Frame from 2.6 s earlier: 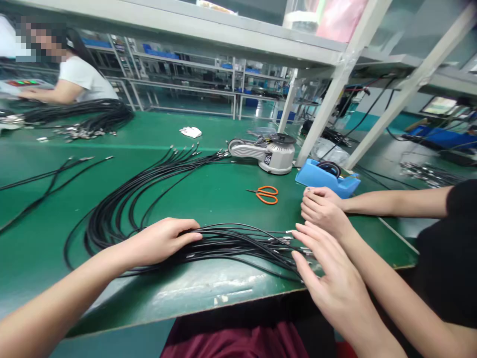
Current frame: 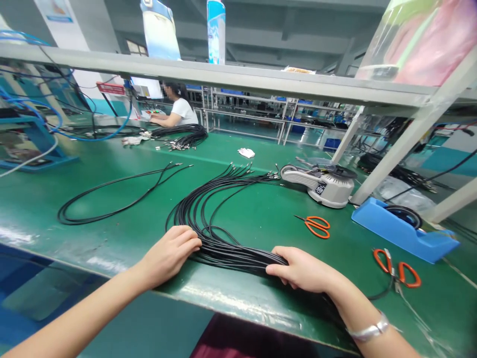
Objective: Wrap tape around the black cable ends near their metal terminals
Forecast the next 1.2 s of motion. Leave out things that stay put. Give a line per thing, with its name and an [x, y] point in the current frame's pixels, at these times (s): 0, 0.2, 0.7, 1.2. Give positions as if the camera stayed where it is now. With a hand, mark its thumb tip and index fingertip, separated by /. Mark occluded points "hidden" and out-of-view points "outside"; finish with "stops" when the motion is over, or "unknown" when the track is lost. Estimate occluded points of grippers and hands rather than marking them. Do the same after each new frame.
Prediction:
bundle of black cables: [205, 247] [197, 244] [196, 239] [198, 239]
left hand: [195, 246]/[201, 249] [182, 236]/[186, 238] [176, 219]/[178, 221] [175, 221]/[178, 222]
right hand: [269, 270]/[277, 272] [270, 271]/[277, 273] [269, 257]/[275, 267] [235, 215]/[233, 216]

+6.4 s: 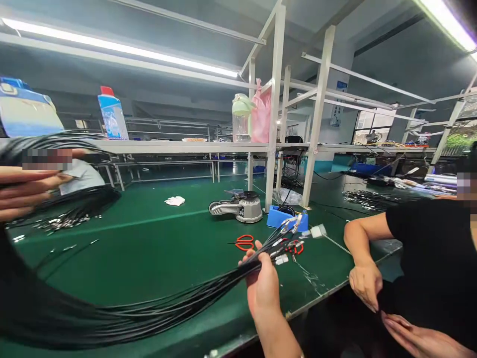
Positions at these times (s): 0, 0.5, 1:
bundle of black cables: [52, 323] [123, 293] [172, 295]
right hand: [256, 249]/[252, 241] [241, 274]/[245, 266] [245, 268]/[244, 286]

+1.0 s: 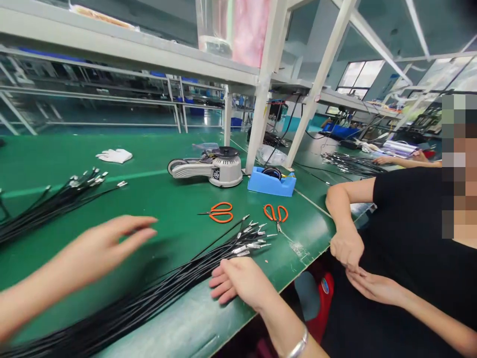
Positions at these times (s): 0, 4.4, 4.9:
bundle of black cables: [82, 338] [18, 219] [18, 219]
right hand: [219, 256]/[218, 277] [202, 151]/[205, 153] [219, 146]/[221, 145]

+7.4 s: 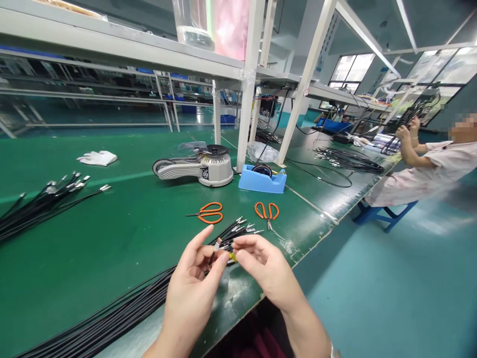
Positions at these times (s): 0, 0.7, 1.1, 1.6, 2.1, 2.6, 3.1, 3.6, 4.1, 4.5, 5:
single black cable with metal terminal: [210, 263] [225, 254] [228, 255] [229, 253] stops
piece of yellow tape: [232, 257] [246, 254] [235, 256] [233, 253] [232, 251] stops
left hand: [226, 252]/[211, 228] [233, 255]/[235, 247] [229, 262]/[228, 258] [224, 264]/[233, 264] [224, 265]/[234, 261] [224, 265]/[234, 255] [229, 256]/[232, 256] [226, 259]/[230, 257] [229, 258]/[230, 254] stops
right hand: [236, 254]/[235, 245] [248, 255]/[247, 258] [238, 258]/[237, 261] [237, 253]/[235, 258] [234, 254]/[233, 258] [233, 252]/[232, 258] [235, 251]/[231, 251] [242, 252]/[240, 240] [235, 252]/[232, 256] [240, 250]/[240, 249] [237, 251]/[237, 257]

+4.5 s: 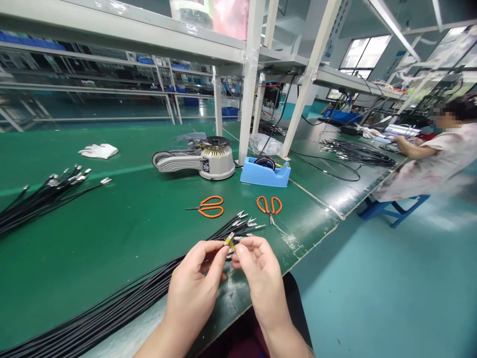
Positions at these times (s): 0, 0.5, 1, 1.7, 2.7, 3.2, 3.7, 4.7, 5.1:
single black cable with metal terminal: [225, 246] [227, 245] [228, 248] [213, 289] [227, 250] stops
left hand: [228, 250]/[229, 250] [229, 251]/[229, 252] [232, 247]/[230, 261] [230, 247]/[232, 267] [229, 256]/[231, 258] [227, 255]/[230, 258] [228, 257]/[229, 254] [223, 261]/[235, 261] [223, 262]/[235, 257]
right hand: [238, 246]/[239, 244] [235, 247]/[235, 253] [236, 248]/[233, 256] [234, 249]/[234, 259] [244, 250]/[241, 245] [236, 252]/[234, 259] stops

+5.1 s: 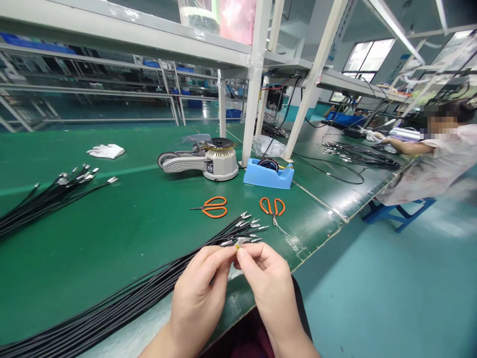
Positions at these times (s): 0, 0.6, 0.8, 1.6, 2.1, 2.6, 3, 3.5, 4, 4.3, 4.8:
single black cable with metal terminal: [234, 247] [230, 246] [233, 248] [232, 249] [231, 249] [220, 287] [218, 292] [207, 317] [249, 272] [265, 267] [247, 301]
piece of yellow tape: [238, 247] [234, 246] [237, 246] [236, 247] [235, 247] [235, 248] [235, 248] [238, 261] [255, 268] [268, 265] [280, 280]
left hand: [228, 261]/[240, 256] [227, 254]/[234, 243] [233, 254]/[237, 253] [233, 256]/[237, 258] [235, 254]/[238, 260] [235, 253]/[236, 265] [234, 252]/[237, 267] [239, 261]/[231, 290] [255, 271]/[248, 290] [269, 272]/[266, 283] [253, 282]/[256, 276]
right hand: [239, 252]/[238, 260] [237, 250]/[233, 253] [240, 250]/[236, 254] [239, 249]/[235, 246] [241, 249]/[237, 252] [243, 248]/[237, 255] [241, 248]/[237, 257] [242, 262]/[243, 263] [265, 262]/[257, 259] [270, 264]/[275, 271] [287, 278]/[287, 284]

